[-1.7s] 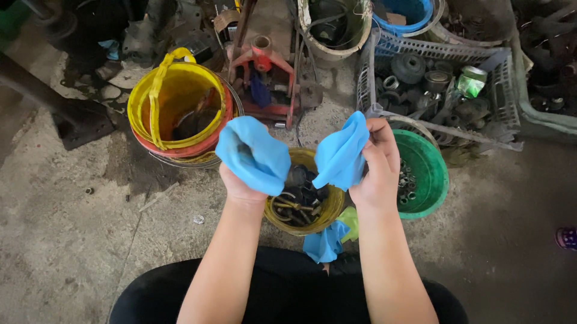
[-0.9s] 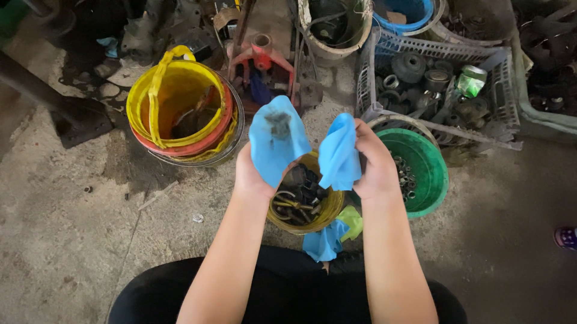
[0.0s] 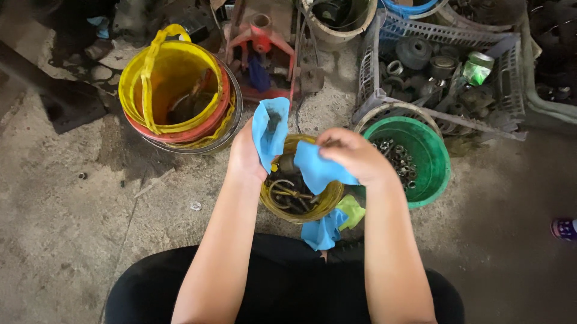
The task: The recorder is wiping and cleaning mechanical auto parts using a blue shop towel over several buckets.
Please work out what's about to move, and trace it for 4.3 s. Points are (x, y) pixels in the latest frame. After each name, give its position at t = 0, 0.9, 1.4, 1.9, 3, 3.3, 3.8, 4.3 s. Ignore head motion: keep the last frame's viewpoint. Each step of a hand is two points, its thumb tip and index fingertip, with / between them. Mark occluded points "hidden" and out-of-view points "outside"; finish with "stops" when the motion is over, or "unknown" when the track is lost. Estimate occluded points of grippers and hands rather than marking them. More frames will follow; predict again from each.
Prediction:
blue shop towel with large grease stain: (270, 131) (284, 139) (284, 132) (286, 115) (299, 147) (311, 149) (282, 144) (266, 170)
blue shop towel: (319, 167) (323, 135) (321, 133) (309, 129) (336, 123) (335, 119) (331, 128) (314, 178)
left hand: (260, 110)/(278, 107) (262, 109)/(264, 95) (301, 138)/(293, 129) (299, 141)/(298, 128) (329, 158)/(320, 135) (327, 166)/(335, 161) (291, 140)/(274, 110) (276, 163)/(267, 151)
right hand: (323, 155)/(319, 149) (347, 131)/(336, 108) (334, 137)/(339, 118) (308, 140)/(310, 134) (333, 140)/(347, 109) (342, 131)/(350, 105) (360, 121)/(341, 107) (310, 180)/(320, 170)

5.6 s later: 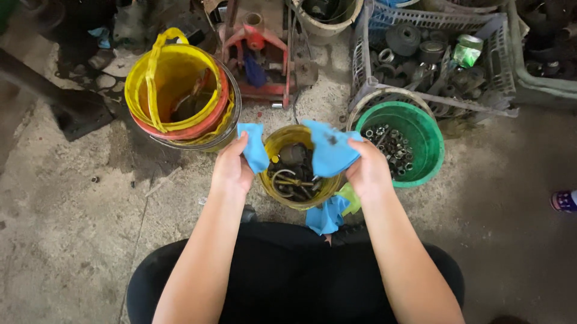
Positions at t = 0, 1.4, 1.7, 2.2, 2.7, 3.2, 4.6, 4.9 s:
blue shop towel with large grease stain: (253, 147) (289, 149) (289, 159) (278, 154) (219, 137) (234, 137) (258, 149) (273, 169)
blue shop towel: (331, 149) (309, 188) (306, 192) (289, 211) (329, 141) (291, 156) (305, 147) (292, 137)
gray cylindrical metal bushing: (293, 154) (293, 154) (293, 154) (293, 154) (293, 154) hidden (297, 137) (280, 141)
left hand: (243, 133)/(249, 130) (270, 141)/(277, 139) (277, 147)/(282, 147) (263, 147)/(279, 136) (198, 121)/(197, 118) (222, 133)/(231, 119) (246, 133)/(260, 119) (269, 142)/(287, 135)
right hand: (349, 141)/(345, 135) (303, 166)/(307, 159) (298, 169)/(302, 164) (276, 200)/(274, 178) (332, 150)/(340, 121) (305, 157)/(302, 146) (310, 155)/(308, 111) (286, 166)/(288, 120)

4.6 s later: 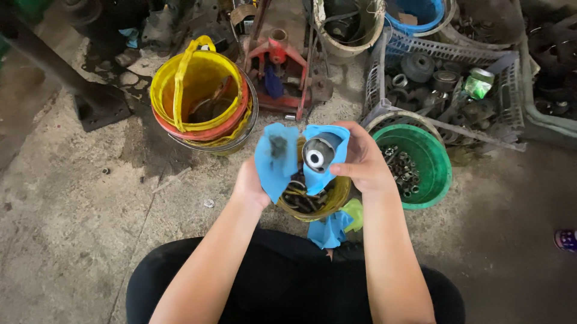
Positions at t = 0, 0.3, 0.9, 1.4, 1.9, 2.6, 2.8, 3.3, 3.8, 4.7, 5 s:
blue shop towel with large grease stain: (276, 159) (290, 180) (280, 174) (278, 172) (270, 173) (271, 176) (269, 177) stops
blue shop towel: (326, 162) (315, 152) (290, 138) (306, 145) (298, 150) (298, 169) (300, 170) (303, 171) (301, 176) (308, 156) (302, 156)
gray cylindrical metal bushing: (319, 152) (301, 153) (279, 147) (283, 147) (268, 152) (272, 158) (269, 158) (266, 157) (263, 156) stops
left hand: (266, 143)/(281, 131) (288, 153)/(306, 149) (271, 149)/(283, 139) (263, 150)/(281, 139) (240, 151)/(267, 135) (242, 150)/(265, 135) (240, 149)/(264, 134) (237, 148)/(262, 132) (234, 149)/(257, 133) (229, 153)/(253, 137) (229, 152)/(254, 135)
right hand: (331, 171)/(332, 128) (305, 178)/(313, 135) (286, 156)/(300, 130) (322, 139)/(321, 137) (316, 143)/(300, 137) (293, 157)/(301, 153) (297, 172)/(305, 152) (301, 176)/(309, 165) (299, 183)/(302, 180) (304, 144)/(301, 150) (293, 160)/(293, 159)

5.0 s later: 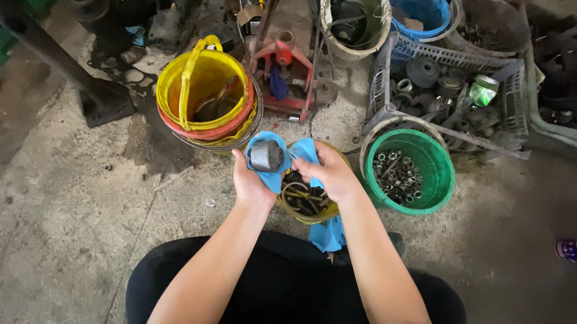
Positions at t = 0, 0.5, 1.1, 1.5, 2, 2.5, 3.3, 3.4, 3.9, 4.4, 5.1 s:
blue shop towel with large grease stain: (270, 176) (273, 177) (272, 173) (274, 174) (268, 171) (259, 151) (263, 145) (262, 148) (266, 158) (273, 157) (265, 163)
blue shop towel: (307, 157) (295, 153) (295, 149) (289, 150) (298, 147) (280, 156) (297, 149) (304, 149) (299, 156) (307, 155) (298, 154)
gray cylindrical metal bushing: (266, 157) (270, 157) (275, 152) (274, 152) (271, 150) (271, 148) (276, 149) (276, 150) (278, 146) (289, 148) (275, 150)
left hand: (233, 150)/(259, 134) (239, 147)/(266, 137) (253, 143)/(269, 127) (254, 144)/(271, 135) (246, 141)/(261, 130) (253, 146)/(259, 131) (262, 148)/(263, 131) (260, 147)/(263, 133) (247, 142)/(260, 130) (270, 148)/(278, 134) (242, 140)/(272, 132)
right hand: (298, 160)/(298, 159) (291, 162)/(291, 158) (291, 157)/(292, 154) (291, 164)/(288, 157) (304, 155)/(304, 152) (285, 173)/(280, 158) (297, 161)/(292, 151) (299, 154)/(299, 152) (284, 159)/(287, 157) (281, 162)/(296, 153) (274, 170)/(294, 152)

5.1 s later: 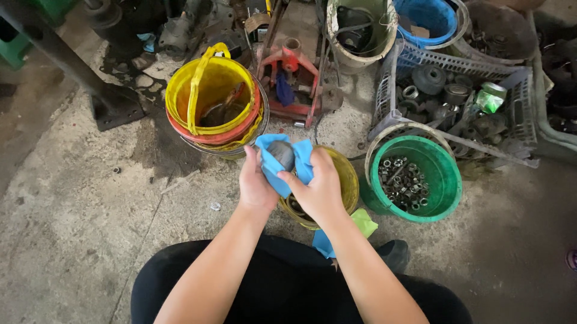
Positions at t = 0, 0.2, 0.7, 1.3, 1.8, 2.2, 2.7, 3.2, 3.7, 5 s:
blue shop towel with large grease stain: (271, 168) (257, 169) (247, 170) stops
blue shop towel: (304, 160) (286, 164) (271, 178) (278, 172) (272, 177) (275, 174) (272, 181) (277, 171) (280, 169) (270, 179)
gray cylindrical metal bushing: (281, 156) (265, 163) (258, 163) stops
left hand: (249, 146)/(278, 138) (239, 148)/(266, 146) (223, 149)/(256, 144) (225, 151)/(257, 146) (222, 151)/(256, 146) stops
right hand: (280, 176)/(300, 158) (274, 179)/(282, 163) (277, 188)/(271, 176) (286, 185)/(277, 173) (281, 188)/(271, 177) (283, 183)/(275, 174) (283, 187)/(271, 181) (287, 181)/(277, 169) (289, 179)/(280, 166) (277, 185)/(267, 179)

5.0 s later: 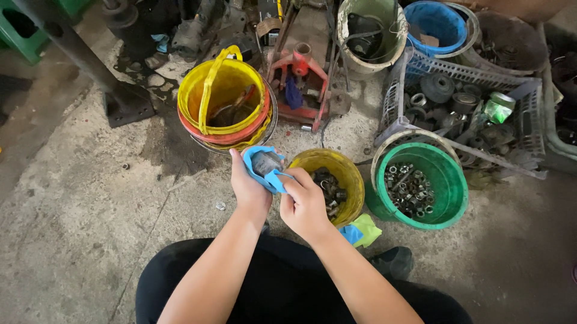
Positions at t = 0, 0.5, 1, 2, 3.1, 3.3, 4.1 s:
blue shop towel with large grease stain: (255, 169) (260, 170) (261, 167) (262, 165) (251, 169) (251, 168) (267, 167)
blue shop towel: (278, 180) (289, 172) (281, 183) (272, 183) (271, 183) (272, 181) (292, 174)
gray cylindrical metal bushing: (265, 163) (271, 168) (275, 164) (277, 164) (264, 163) (265, 162) (279, 175)
left hand: (231, 151)/(260, 148) (235, 150)/(269, 151) (233, 151)/(262, 148) (234, 149)/(269, 149) (226, 147)/(263, 146) (222, 146)/(259, 145) (237, 148)/(276, 151)
right hand: (285, 187)/(275, 179) (295, 180)/(286, 167) (288, 189)/(279, 179) (281, 193)/(271, 182) (273, 198)/(272, 191) (278, 193)/(274, 184) (292, 181)/(291, 177)

